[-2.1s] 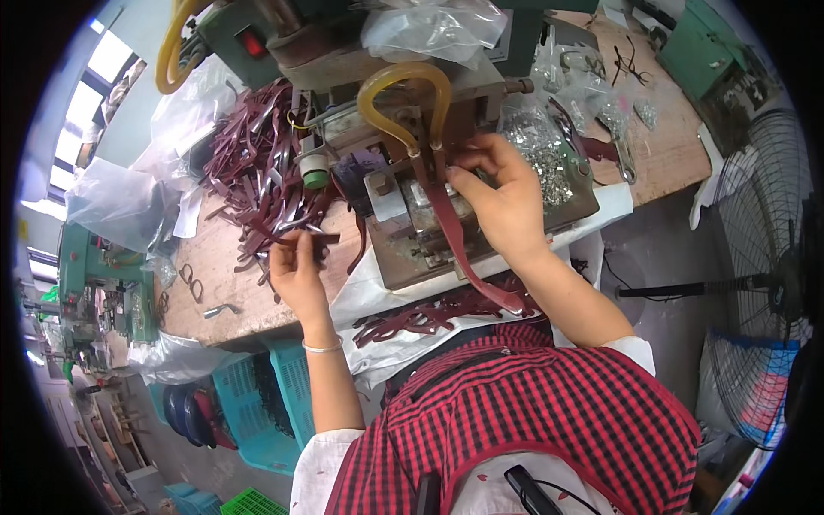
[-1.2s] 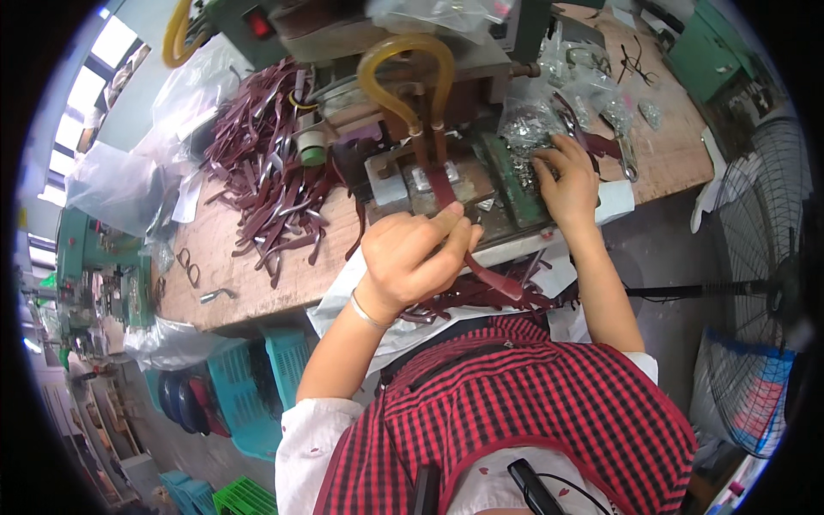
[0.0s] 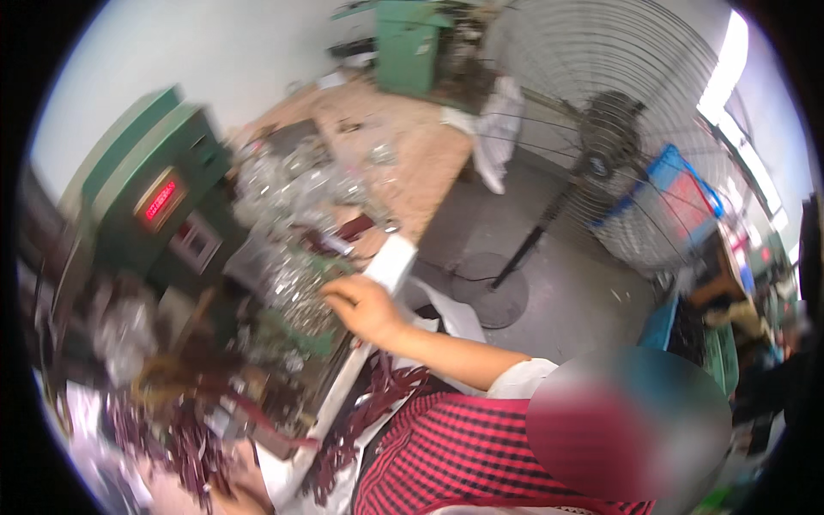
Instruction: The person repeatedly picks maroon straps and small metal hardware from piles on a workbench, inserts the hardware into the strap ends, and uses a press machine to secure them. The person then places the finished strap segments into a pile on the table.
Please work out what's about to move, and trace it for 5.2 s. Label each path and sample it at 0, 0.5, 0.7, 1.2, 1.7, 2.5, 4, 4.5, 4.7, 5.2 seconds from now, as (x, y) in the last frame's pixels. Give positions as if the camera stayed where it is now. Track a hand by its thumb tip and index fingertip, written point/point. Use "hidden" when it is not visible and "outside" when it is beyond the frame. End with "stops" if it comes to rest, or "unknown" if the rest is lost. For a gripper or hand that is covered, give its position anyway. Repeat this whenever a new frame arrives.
maroon strap: hidden (205, 467) (194, 498) (278, 420) (291, 414) (291, 414) hidden hidden hidden hidden
maroon strap: hidden hidden hidden hidden hidden (227, 497) (277, 425) stops
left hand: (227, 478)/(214, 468) (204, 458)/(208, 455) (188, 487)/(184, 475) (282, 412)/(274, 412) (304, 464)/(291, 462) (217, 488)/(212, 479) (303, 415)/(288, 418) (230, 447)/(220, 450) (207, 442)/(199, 441) (199, 479)/(191, 478)
right hand: (328, 299)/(325, 292) (242, 370)/(230, 342) (230, 383)/(215, 350) (340, 282)/(331, 255) (321, 303)/(324, 297) (352, 295)/(347, 285) (323, 287)/(314, 274) (318, 282)/(315, 275) (307, 283)/(304, 276) (298, 295)/(297, 288)

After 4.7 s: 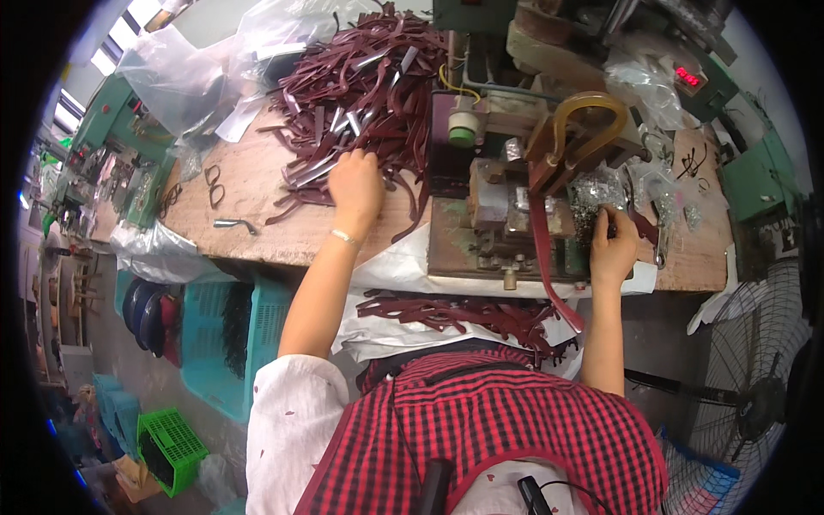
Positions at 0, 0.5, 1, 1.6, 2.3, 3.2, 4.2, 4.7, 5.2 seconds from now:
maroon strap: hidden hidden (346, 178) (434, 232) (529, 274) (587, 231) hidden hidden hidden
maroon strap: hidden hidden hidden hidden hidden hidden (508, 246) (547, 270) (547, 261)
left hand: (372, 171)/(369, 163) (312, 177)/(305, 168) (366, 164)/(366, 163) (493, 231)/(497, 226) (517, 281)/(524, 271) (377, 194)/(377, 191) (490, 252)/(490, 244) (544, 278)/(543, 278) (361, 213)/(365, 198)
right hand: (605, 214)/(607, 208) (593, 211)/(596, 206) (578, 203)/(581, 190) (549, 218)/(558, 166) (603, 224)/(608, 220) (611, 213)/(613, 203) (556, 219)/(572, 174) (609, 260)/(622, 244) (605, 218)/(614, 212)

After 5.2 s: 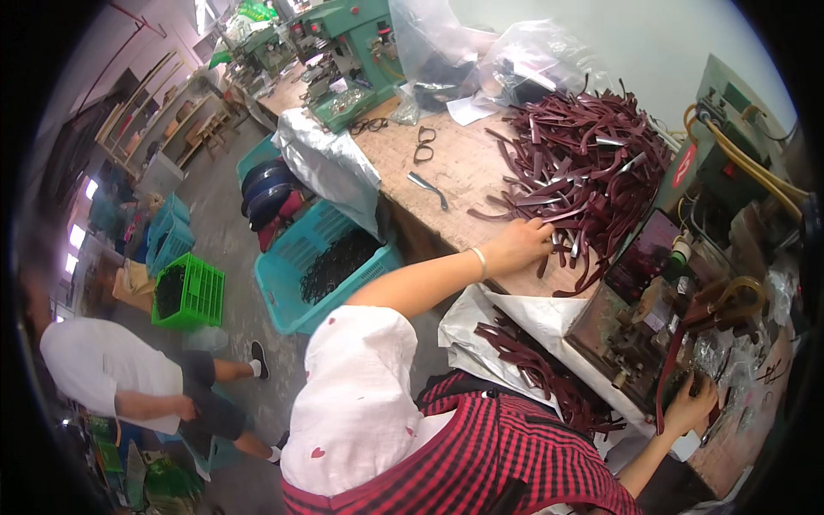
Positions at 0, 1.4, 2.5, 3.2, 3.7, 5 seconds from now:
maroon strap: hidden (589, 240) (665, 377) (665, 377) (665, 377) hidden
maroon strap: hidden hidden hidden hidden (527, 206) (661, 377)
left hand: (538, 256)/(548, 247) (589, 242)/(591, 241) (567, 264)/(581, 251) (549, 245)/(560, 217) (530, 198)/(525, 207) (602, 344)/(614, 334)
right hand: (695, 377)/(704, 376) (683, 327)/(702, 312) (694, 379)/(701, 375) (694, 387)/(701, 381) (685, 330)/(698, 321) (687, 378)/(693, 378)

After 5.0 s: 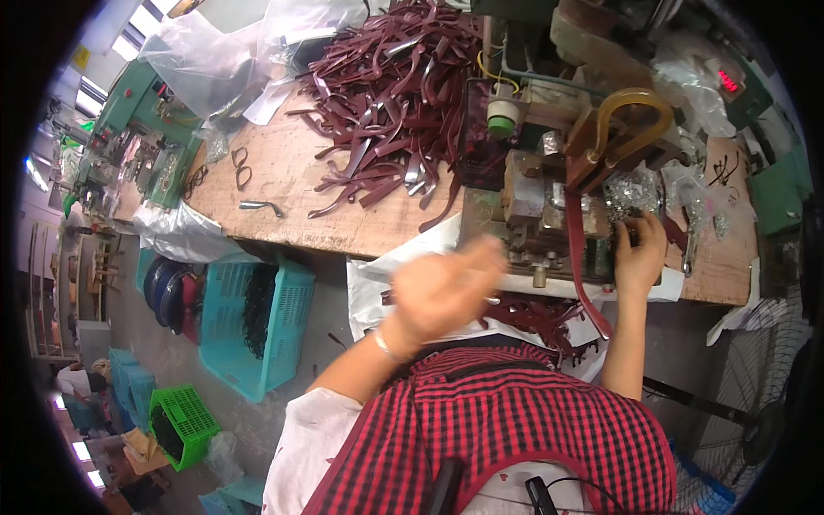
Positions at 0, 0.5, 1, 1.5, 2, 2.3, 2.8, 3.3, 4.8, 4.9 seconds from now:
maroon strap: hidden hidden (342, 140) (390, 173) (555, 269) (568, 268) (570, 270) (570, 270) hidden hidden
maroon strap: hidden hidden hidden hidden hidden hidden hidden (380, 175) (570, 268) (568, 263)
left hand: (485, 260)/(488, 245) (342, 161)/(341, 162) (356, 156)/(357, 158) (387, 160)/(396, 164) (574, 267)/(584, 260) (578, 265)/(583, 256) (346, 181)/(351, 163) (368, 172)/(366, 164) (560, 272)/(572, 269) (563, 274)/(572, 269)
right hand: (625, 224)/(632, 220) (627, 207)/(629, 199) (647, 251)/(649, 242) (579, 189)/(595, 165) (633, 209)/(655, 174) (634, 229)/(642, 212) (629, 221)/(636, 220) (629, 203)/(631, 194) (651, 225)/(667, 206) (644, 250)/(658, 234)

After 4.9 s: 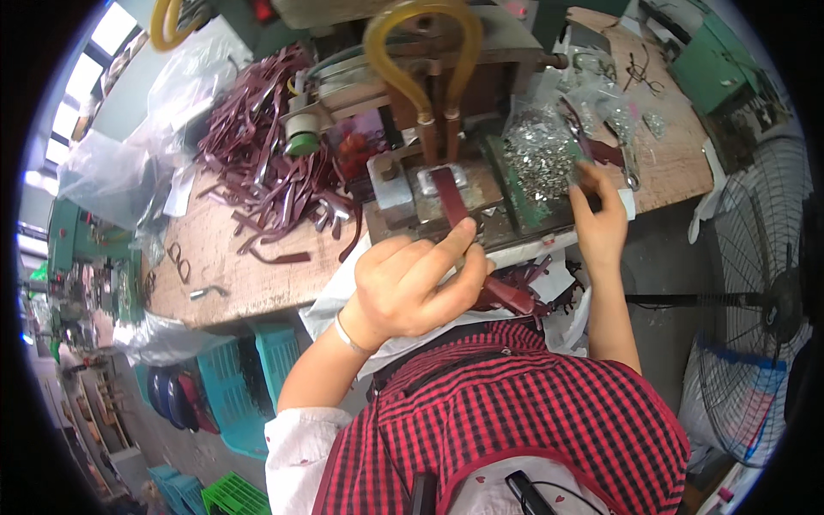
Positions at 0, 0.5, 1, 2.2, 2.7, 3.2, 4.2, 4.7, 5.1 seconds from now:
maroon strap: hidden hidden (261, 217) (425, 264) (476, 246) (477, 249) (477, 249) hidden hidden
maroon strap: hidden hidden hidden hidden hidden hidden hidden (310, 282) (250, 150)
left hand: (474, 258)/(475, 251) (296, 263)/(293, 247) (258, 190)/(259, 176) (418, 248)/(421, 235) (484, 254)/(487, 245) (311, 205)/(321, 178) (263, 200)/(259, 209) (303, 249)/(313, 230) (260, 150)/(267, 134)
right hand: (573, 188)/(583, 165) (559, 179)/(563, 173) (548, 152)/(549, 144) (466, 187)/(476, 122) (543, 166)/(547, 153) (542, 173)/(548, 162) (566, 179)/(567, 171) (534, 142)/(525, 131) (444, 163)/(449, 125)

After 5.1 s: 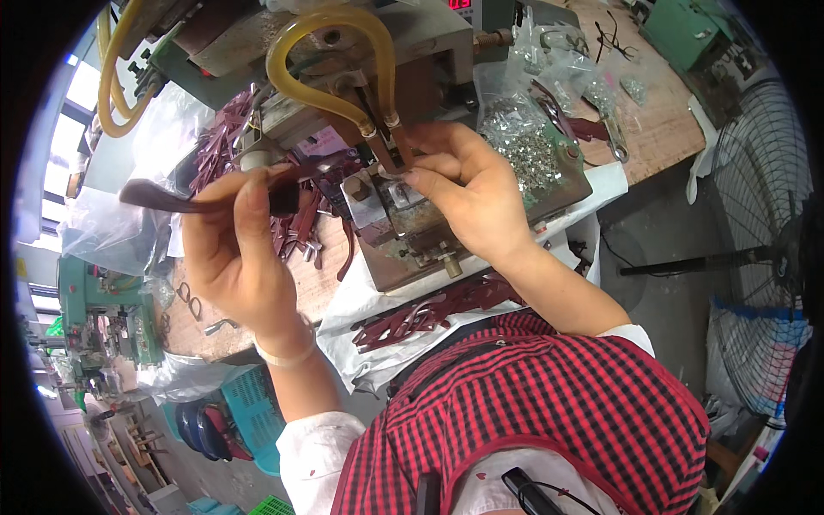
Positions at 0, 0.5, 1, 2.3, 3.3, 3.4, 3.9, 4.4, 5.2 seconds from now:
maroon strap: (232, 193) (441, 254) (494, 229) (476, 244) hidden hidden hidden hidden hidden
left hand: (230, 202)/(235, 185) (439, 253)/(438, 246) (460, 238)/(453, 235) (284, 237)/(279, 235) (443, 255)/(447, 247) (455, 249)/(458, 246) (451, 266)/(447, 261) (304, 221)/(309, 201) (246, 256)/(241, 247)
right hand: (411, 174)/(411, 136) (497, 169)/(493, 143) (519, 150)/(523, 142) (575, 183)/(572, 170) (478, 175)/(473, 145) (511, 164)/(516, 146) (514, 157)/(511, 145) (522, 146)/(527, 142) (480, 160)/(474, 139)

